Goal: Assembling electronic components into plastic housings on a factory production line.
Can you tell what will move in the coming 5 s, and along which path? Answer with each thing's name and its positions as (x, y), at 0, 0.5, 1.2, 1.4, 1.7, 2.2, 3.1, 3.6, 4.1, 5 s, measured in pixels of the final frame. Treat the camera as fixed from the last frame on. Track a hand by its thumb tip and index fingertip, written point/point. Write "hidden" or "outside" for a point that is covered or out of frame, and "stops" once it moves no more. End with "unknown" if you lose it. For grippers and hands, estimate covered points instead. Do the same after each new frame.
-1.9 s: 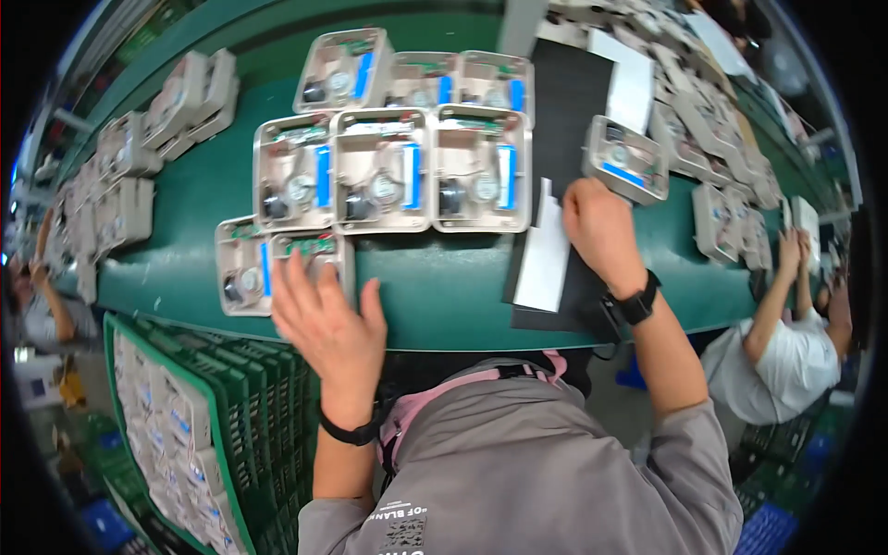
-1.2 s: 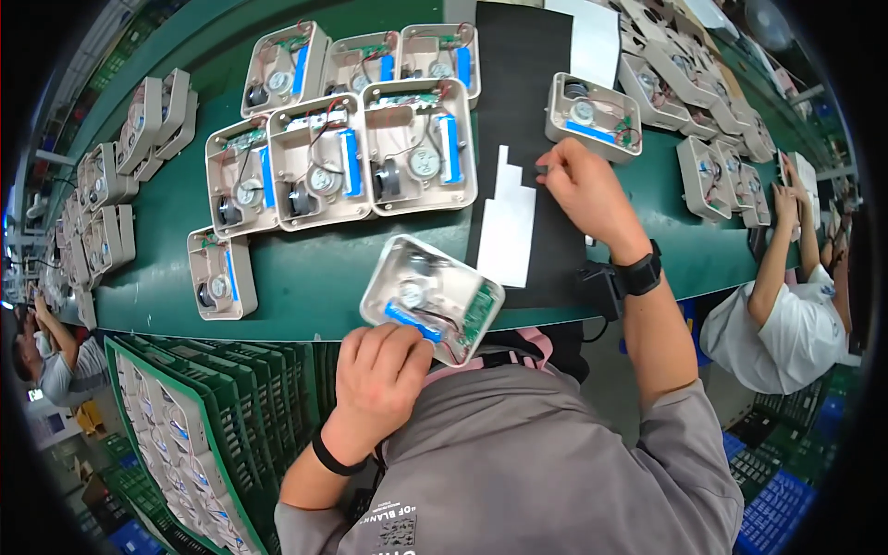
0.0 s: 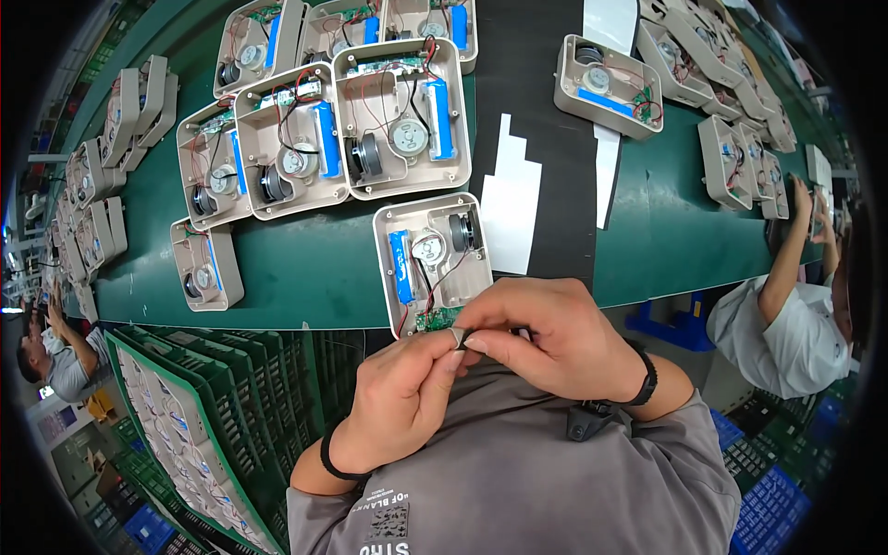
small piece of black tape: (459, 337) (458, 294) hidden hidden hidden (444, 294) hidden hidden (445, 301) (445, 307)
left hand: (462, 357)/(461, 335) (451, 311)/(426, 259) (429, 302)/(417, 276) (430, 299)/(414, 279) (431, 303)/(415, 284) (434, 306)/(413, 278) (433, 302)/(417, 283) (430, 314)/(407, 277) (432, 312)/(406, 275) (434, 314)/(412, 291)
right hand: (482, 338)/(471, 322) (472, 274)/(462, 270) (464, 297)/(459, 286) (461, 303)/(460, 292) (455, 298)/(456, 287) (457, 298)/(454, 284) (462, 301)/(455, 287) (461, 300)/(448, 287) (465, 296)/(459, 288) (460, 303)/(458, 295)

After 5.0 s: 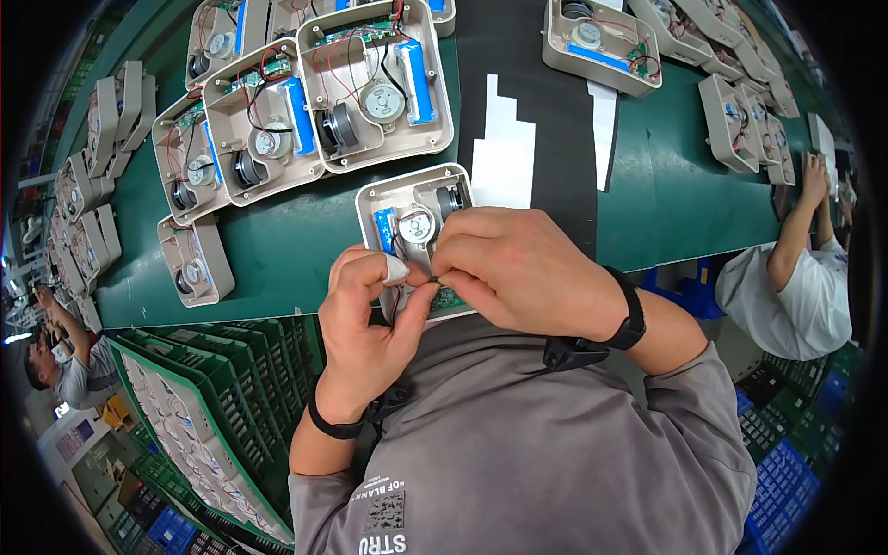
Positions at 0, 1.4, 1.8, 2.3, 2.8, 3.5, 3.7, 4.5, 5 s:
beige plastic housing with blue battery and electronics: (418, 241) (439, 246) (675, 150) (701, 109) stops
beige plastic housing with blue battery and electronics: (194, 259) (194, 259) (194, 259) (194, 259) (235, 290) (453, 242) (446, 239) (443, 238) (436, 240)
small piece of black tape: hidden hidden hidden hidden (538, 132) (527, 119) (524, 116) (486, 240) (471, 269)
left hand: (427, 290)/(400, 267) (434, 290)/(424, 251) (522, 300)/(532, 280) (251, 240)/(201, 244) (254, 320)/(238, 314) (417, 303)/(420, 281) (440, 297)/(419, 269) (466, 277)/(452, 256) (464, 280)/(448, 269)
right hand: (453, 277)/(450, 268) (503, 228)/(511, 219) (703, 151)/(706, 149) (721, 132)/(721, 124) (539, 141)/(542, 132) (538, 107)/(540, 104) (531, 118)/(533, 111) (518, 216)/(517, 203) (489, 267)/(482, 252)

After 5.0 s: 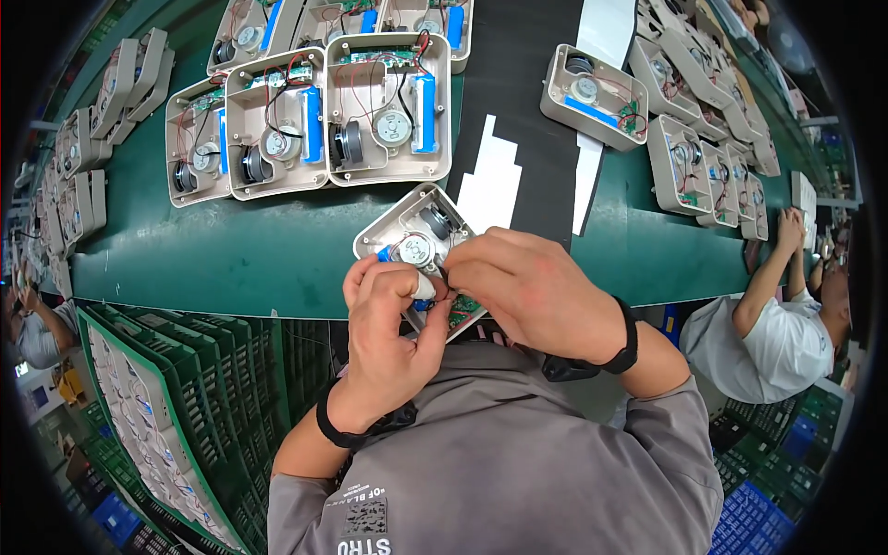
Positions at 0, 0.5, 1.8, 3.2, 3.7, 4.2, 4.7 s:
small piece of black tape: (450, 293) (444, 297) (438, 287) (430, 290) stops
left hand: (441, 304)/(428, 290) (424, 309)/(422, 294) (421, 296)/(413, 270) (419, 293)/(405, 282) (422, 303)/(392, 264) (422, 308)/(394, 278) (417, 299)/(409, 283)
right hand: (467, 293)/(462, 278) (457, 302)/(452, 289) (451, 280)/(441, 271) (452, 293)/(446, 281) (452, 294)/(443, 285) (453, 297)/(447, 290) (455, 294)/(454, 290)

